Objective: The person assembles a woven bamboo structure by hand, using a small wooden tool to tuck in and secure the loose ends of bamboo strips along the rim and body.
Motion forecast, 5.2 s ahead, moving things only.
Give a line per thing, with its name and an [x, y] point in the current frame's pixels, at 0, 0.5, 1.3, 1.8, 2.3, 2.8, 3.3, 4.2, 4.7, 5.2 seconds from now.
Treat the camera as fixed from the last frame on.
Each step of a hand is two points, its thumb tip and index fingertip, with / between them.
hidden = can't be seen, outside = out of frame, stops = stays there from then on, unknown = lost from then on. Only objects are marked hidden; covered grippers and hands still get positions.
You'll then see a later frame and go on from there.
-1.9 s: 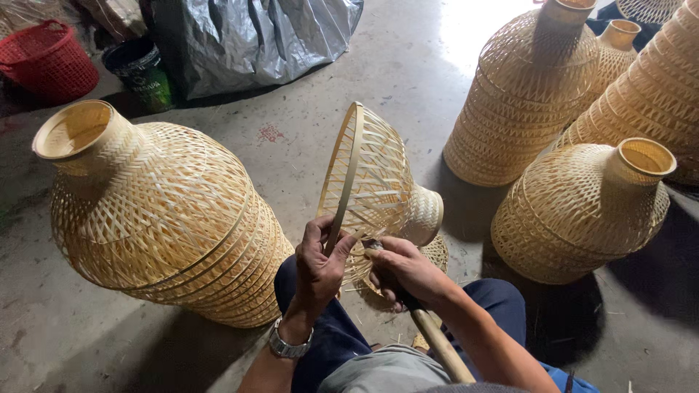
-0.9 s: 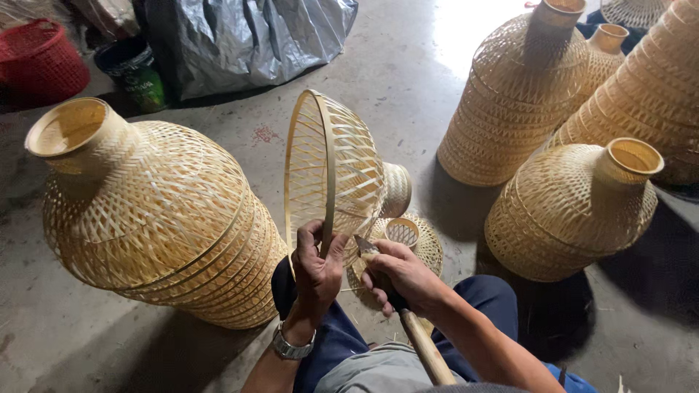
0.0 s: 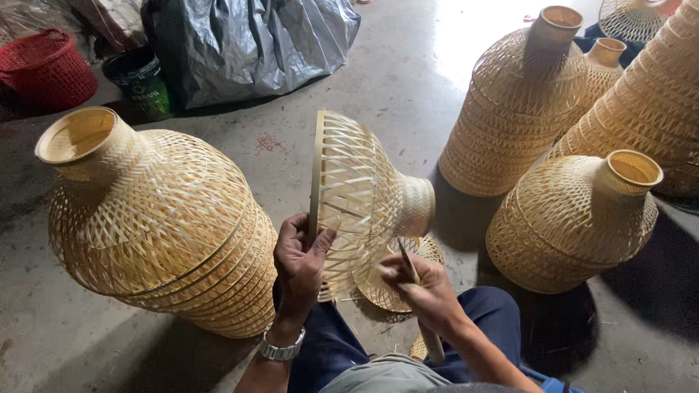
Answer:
woven bamboo lampshade: [366, 200] [377, 206] [392, 208] [422, 223] [398, 231] [399, 266] [389, 273] [398, 259] [380, 223] [384, 207]
knife with long wooden handle: [421, 302] [393, 272] [405, 243] [405, 224] [430, 235] [480, 241] [479, 234] [492, 218] [535, 214] [438, 269]
left hand: [332, 230]/[321, 221] [322, 229]/[332, 226] [358, 235]/[366, 230] [363, 231]/[371, 224] [364, 233]/[374, 218] [354, 219]/[365, 214] [361, 210]/[371, 203] [357, 198]/[370, 199] [342, 206]/[353, 200] [346, 224]/[352, 209]
right hand: [383, 274]/[377, 271] [358, 249]/[368, 244] [366, 230]/[385, 238] [372, 207]/[383, 214] [389, 211]/[399, 214] [424, 241]/[417, 192] [399, 256]/[380, 195] [412, 178]/[404, 151] [504, 174]/[517, 182] [400, 252]/[403, 209]

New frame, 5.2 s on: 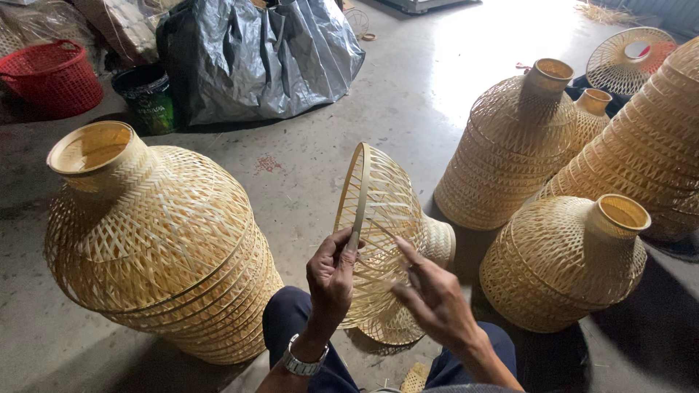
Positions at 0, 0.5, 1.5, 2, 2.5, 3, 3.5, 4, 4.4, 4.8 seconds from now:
woven bamboo lampshade: [388, 231] [382, 229] [383, 230] [377, 226] [371, 261] [371, 220] [370, 218] [371, 227] stops
knife with long wooden handle: [439, 295] [419, 291] [417, 297] [417, 298] [456, 256] [495, 290] [459, 290] [462, 293] stops
left hand: [351, 245]/[357, 231] [351, 249]/[358, 235] [337, 254]/[352, 236] [327, 250]/[351, 236] [319, 247]/[350, 236] [322, 238]/[326, 229] [275, 240]/[290, 237] [290, 244]/[297, 240] [289, 248]/[296, 242] [299, 251]/[301, 239]
right hand: [403, 276]/[407, 235] [362, 283]/[375, 233] [371, 281]/[375, 230] [363, 281]/[355, 244] [385, 251]/[360, 234] [480, 240]/[488, 253] [441, 251]/[445, 242] [445, 251]/[452, 246] [449, 250]/[457, 248] [449, 249]/[458, 247]

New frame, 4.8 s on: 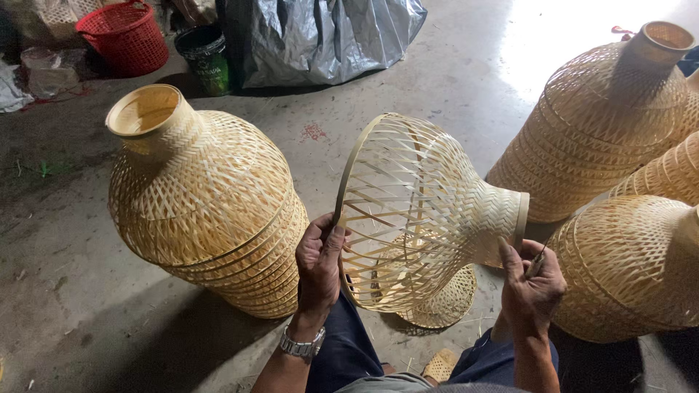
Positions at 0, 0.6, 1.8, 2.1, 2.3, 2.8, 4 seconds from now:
woven bamboo lampshade: [424, 214] [421, 218] [364, 145] [371, 149] [370, 148] [367, 156] [374, 204]
knife with long wooden handle: [519, 297] [523, 290] [438, 277] [439, 276] [441, 277] [434, 276] [469, 283]
left hand: [340, 231]/[342, 218] [337, 226]/[342, 222] [245, 194]/[249, 171] [252, 200]/[259, 177] [252, 203]/[261, 179] [256, 207]/[260, 183] [273, 189]/[283, 186]
right hand: [505, 246]/[515, 245] [503, 239]/[516, 235] [394, 251]/[431, 204] [394, 252]/[428, 206] [393, 252]/[421, 208] [393, 252]/[421, 205] [416, 261]/[401, 235]

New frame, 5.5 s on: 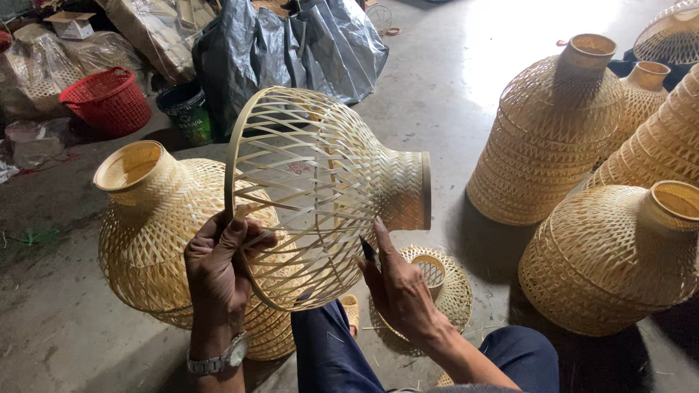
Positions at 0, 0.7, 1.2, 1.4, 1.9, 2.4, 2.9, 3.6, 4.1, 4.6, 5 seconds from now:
woven bamboo lampshade: [325, 196] [328, 212] [341, 217] [344, 214] [346, 207] [340, 230] [334, 231] [358, 223] [399, 229] [401, 236] [356, 201]
knife with long wooden handle: [400, 284] [422, 290] [422, 294] [414, 294] [425, 307] [420, 305] [413, 315] [411, 292] [459, 287] [496, 298] [503, 328]
left hand: [235, 220]/[245, 213] [238, 219]/[247, 215] [247, 214]/[256, 211] [251, 212]/[262, 209] [251, 171]/[264, 149] [300, 164]/[310, 156] [300, 163]/[309, 161] [294, 169]/[301, 161] [348, 196]/[348, 185] [349, 204]/[348, 192] [325, 189]/[320, 167]
right hand: [362, 266]/[381, 219] [370, 266]/[362, 239] [384, 268]/[380, 239] [385, 266]/[388, 239] [387, 287]/[385, 255] [386, 283]/[387, 248] [375, 296]/[375, 253] [386, 256]/[390, 229] [433, 250]/[438, 229] [479, 256]/[483, 236] [480, 293]/[495, 289]

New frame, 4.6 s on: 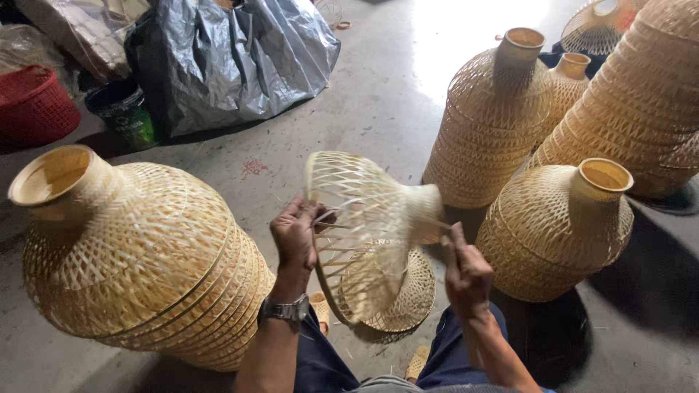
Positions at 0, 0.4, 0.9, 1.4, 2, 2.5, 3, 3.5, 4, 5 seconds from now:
woven bamboo lampshade: [369, 229] [320, 199] [330, 220] [353, 244] [352, 255] [350, 263] [344, 269] [329, 294] [317, 301] [315, 299]
knife with long wooden handle: [463, 282] [473, 307] [445, 292] [441, 302] [428, 316] [420, 324] [422, 325] [429, 310] [385, 345] [393, 346]
left hand: [314, 202]/[312, 190] [286, 190]/[279, 167] [240, 198]/[250, 183] [267, 205]/[243, 187] [352, 266]/[348, 257] [342, 266]/[339, 262] [329, 266]/[312, 244] [235, 285]/[234, 272] [226, 303]/[224, 288] [229, 301]/[225, 287]
right hand: [445, 243]/[447, 222] [450, 276]/[464, 270] [407, 268]/[410, 255] [405, 271]/[419, 270] [394, 290]/[401, 281] [387, 300]/[396, 292] [388, 302]/[397, 294] [388, 291]/[400, 286] [336, 346]/[341, 291] [361, 326]/[359, 299]

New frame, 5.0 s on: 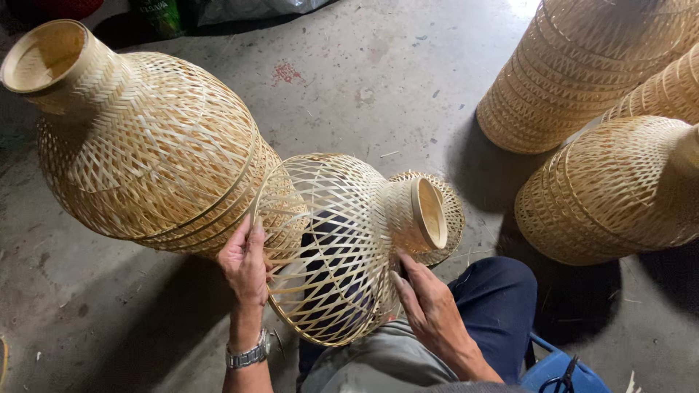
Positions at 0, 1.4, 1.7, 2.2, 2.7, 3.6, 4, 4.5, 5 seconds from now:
knife with long wooden handle: [428, 306] [412, 291] [414, 294] [424, 294] [423, 292] [499, 285] [482, 341] [415, 301] [413, 304]
left hand: [259, 230]/[254, 214] [267, 228]/[265, 213] [267, 226]/[262, 211] [270, 226]/[266, 209] [271, 221]/[266, 203] [260, 219]/[255, 203] [257, 220]/[255, 205] [265, 222]/[261, 205] [270, 223]/[265, 206]
right hand: [397, 280]/[397, 251] [374, 271]/[382, 231] [380, 274]/[380, 237] [391, 271]/[389, 241] [389, 270]/[389, 234] [479, 245]/[493, 226] [451, 313]/[472, 278] [378, 279]/[394, 233] [377, 279]/[379, 239]

